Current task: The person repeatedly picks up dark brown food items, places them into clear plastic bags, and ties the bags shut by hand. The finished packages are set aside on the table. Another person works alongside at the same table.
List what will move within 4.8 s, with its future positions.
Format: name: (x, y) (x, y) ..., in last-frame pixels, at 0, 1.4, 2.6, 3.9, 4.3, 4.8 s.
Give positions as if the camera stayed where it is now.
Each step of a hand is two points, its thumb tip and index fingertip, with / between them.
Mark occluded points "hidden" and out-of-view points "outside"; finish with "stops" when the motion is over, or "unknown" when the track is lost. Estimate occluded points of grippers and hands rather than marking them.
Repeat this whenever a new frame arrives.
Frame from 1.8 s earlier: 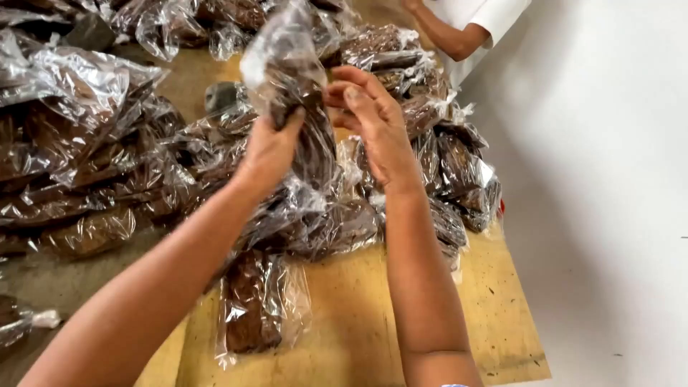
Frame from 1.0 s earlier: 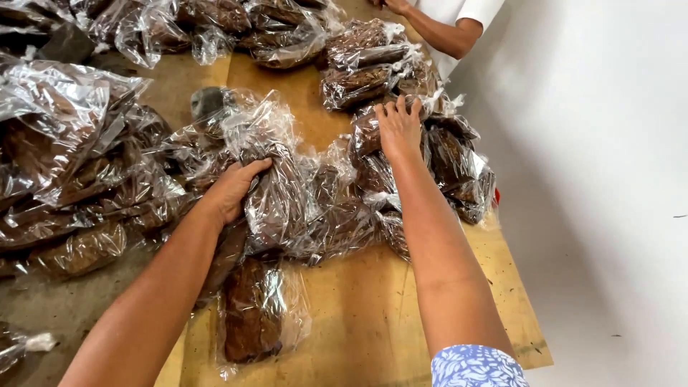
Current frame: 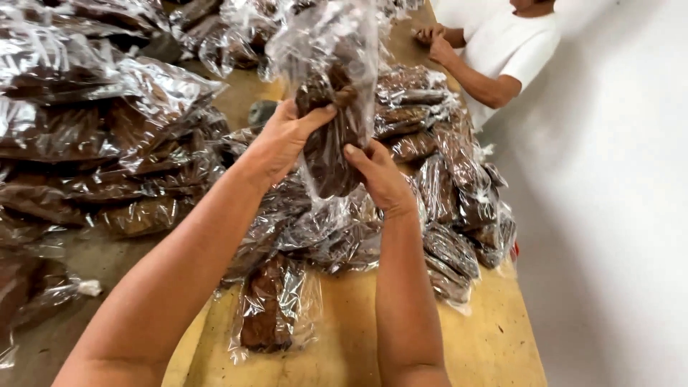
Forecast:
clear bag of dark brown food: (331, 129) (356, 156) (378, 160) (302, 133) (305, 118) (310, 148)
left hand: (339, 113)/(340, 105) (330, 144)/(346, 150) (373, 195)/(371, 173) (271, 93)/(282, 104) (267, 73)/(281, 81) (274, 87)/(286, 92)
right hand: (343, 151)/(339, 140) (450, 99)/(428, 98) (397, 107)/(391, 118) (348, 166)/(342, 165) (361, 135)/(358, 136) (352, 145)/(350, 149)

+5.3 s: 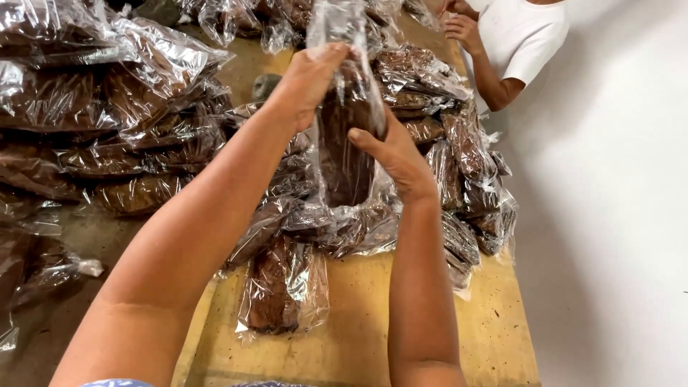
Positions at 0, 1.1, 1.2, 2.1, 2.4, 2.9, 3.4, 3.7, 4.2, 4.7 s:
clear bag of dark brown food: (347, 140) (326, 160) (321, 164) (312, 173) (312, 172) (309, 172) (310, 175) (311, 176) (311, 174) (334, 156)
left hand: (341, 44)/(352, 62) (334, 104)/(328, 107) (325, 113)/(315, 117) (306, 126)/(299, 132) (326, 137)/(315, 134) (309, 125)/(306, 131) (307, 127)/(304, 132) (309, 128)/(304, 133) (314, 133)/(308, 132) (357, 120)/(357, 117)
right hand: (351, 134)/(354, 105) (341, 130)/(358, 128) (331, 141)/(338, 131) (286, 178)/(299, 151) (286, 178)/(299, 150) (287, 176)/(298, 149) (285, 177)/(296, 151) (285, 178)/(296, 152) (286, 179)/(298, 155) (366, 94)/(365, 91)

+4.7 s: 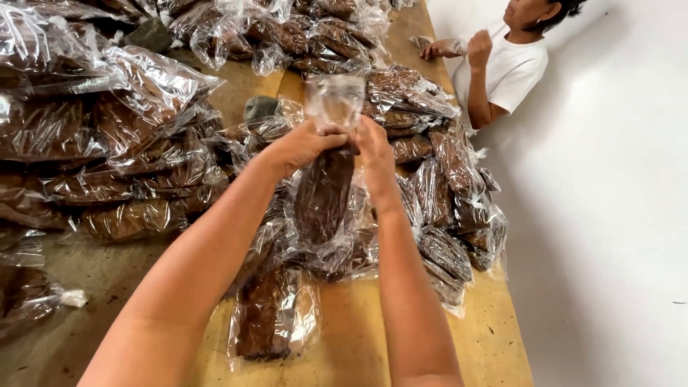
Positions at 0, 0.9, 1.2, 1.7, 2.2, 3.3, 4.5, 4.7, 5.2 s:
clear bag of dark brown food: (326, 183) (337, 185) (331, 150) (321, 158) (337, 186) (312, 180) (424, 147) (457, 204) (355, 170)
left hand: (348, 147)/(347, 144) (382, 141)/(371, 148) (362, 97)/(360, 107) (353, 111)/(352, 118) (376, 157)/(380, 152) (366, 141)/(371, 161) (418, 100)/(426, 101) (394, 140)/(406, 142) (355, 132)/(361, 127)
right hand: (356, 124)/(355, 118) (369, 103)/(370, 94) (329, 149)/(332, 134) (324, 147)/(332, 126) (356, 111)/(330, 110) (369, 124)/(333, 88) (419, 128)/(403, 136) (371, 167)/(357, 172) (359, 123)/(360, 125)

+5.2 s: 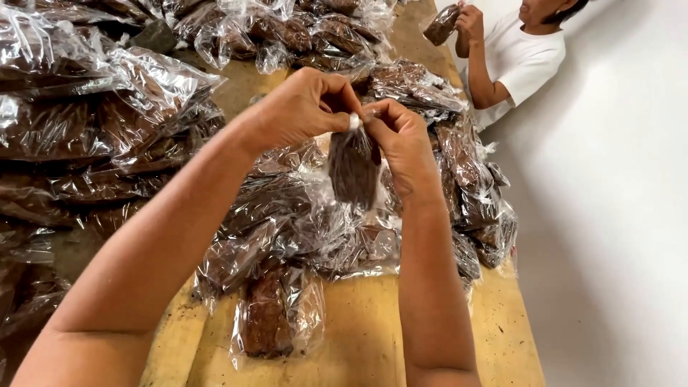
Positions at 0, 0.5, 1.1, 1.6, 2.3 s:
clear bag of dark brown food: (355, 167) (342, 157) (354, 162) (358, 166) (342, 172)
left hand: (353, 127)/(360, 122) (352, 99)/(350, 85) (372, 105)/(377, 99) (368, 118)/(367, 119) (370, 125)/(362, 107)
right hand: (358, 118)/(360, 120) (362, 111)/(370, 108) (375, 115)/(374, 112) (366, 122)/(366, 119) (375, 115)/(374, 114)

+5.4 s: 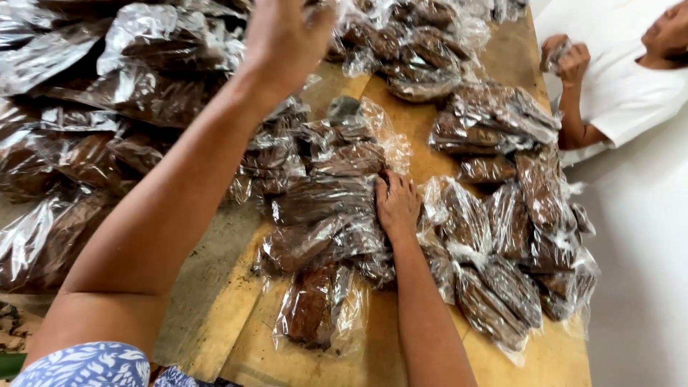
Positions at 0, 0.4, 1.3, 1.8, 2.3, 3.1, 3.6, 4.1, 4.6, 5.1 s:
clear bag of dark brown food: (326, 200) (326, 200) (337, 204) (344, 198) (344, 201) (381, 195) (393, 170) (461, 152) (460, 159) (440, 174)
left hand: (360, 21)/outside (390, 160)/(391, 157) (357, 192)/(347, 187) (363, 191)/(353, 180) (361, 191)/(352, 180) (411, 160)/(405, 166) (429, 115)/(406, 112) (407, 132)/(408, 114) (416, 139)/(418, 143) (425, 147)/(420, 145)
right hand: (382, 177)/(385, 172) (386, 179)/(386, 175) (383, 181)/(385, 177) (390, 185)/(390, 185) (395, 182)/(398, 187) (478, 127)/(476, 130) (404, 167)/(409, 148) (490, 157)/(477, 156) (499, 161)/(487, 156) (478, 162)/(470, 156)

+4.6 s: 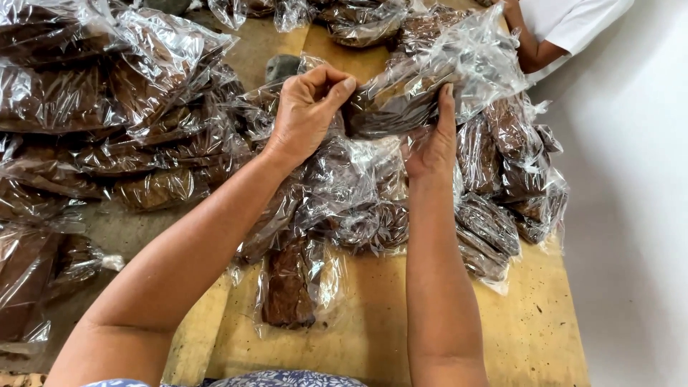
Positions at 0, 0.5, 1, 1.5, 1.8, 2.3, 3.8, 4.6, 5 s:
clear bag of dark brown food: (403, 99) (386, 120) (377, 131) (346, 146) (323, 148) (322, 156) (314, 165) (314, 169) (314, 171)
left hand: (349, 85)/(353, 90) (358, 92)/(357, 91) (359, 165)/(354, 147) (336, 81)/(339, 94) (318, 94)/(317, 101) (321, 102)/(311, 111) (322, 123)/(321, 120) (321, 121)/(315, 122) (321, 116)/(318, 127)
right hand: (444, 92)/(436, 89) (425, 98)/(419, 94) (418, 70)/(412, 76) (384, 75)/(395, 67) (321, 137)/(324, 121) (308, 157)/(313, 137) (311, 156)/(309, 141) stops

